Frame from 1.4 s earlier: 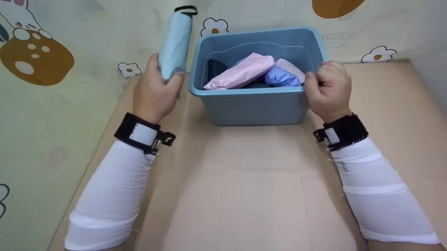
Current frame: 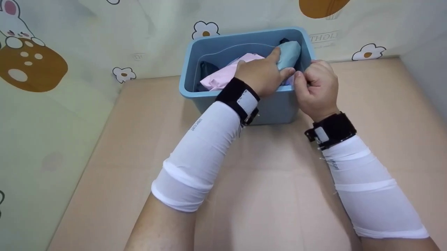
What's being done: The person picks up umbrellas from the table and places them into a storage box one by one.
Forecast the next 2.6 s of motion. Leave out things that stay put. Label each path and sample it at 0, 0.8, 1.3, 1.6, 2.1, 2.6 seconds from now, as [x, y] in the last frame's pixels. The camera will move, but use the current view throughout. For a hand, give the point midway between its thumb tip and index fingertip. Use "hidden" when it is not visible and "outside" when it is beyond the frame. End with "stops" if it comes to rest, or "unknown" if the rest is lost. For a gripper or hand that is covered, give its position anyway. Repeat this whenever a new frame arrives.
left hand: [283, 59] [294, 65] [294, 68] [294, 71] [284, 81] [283, 82]

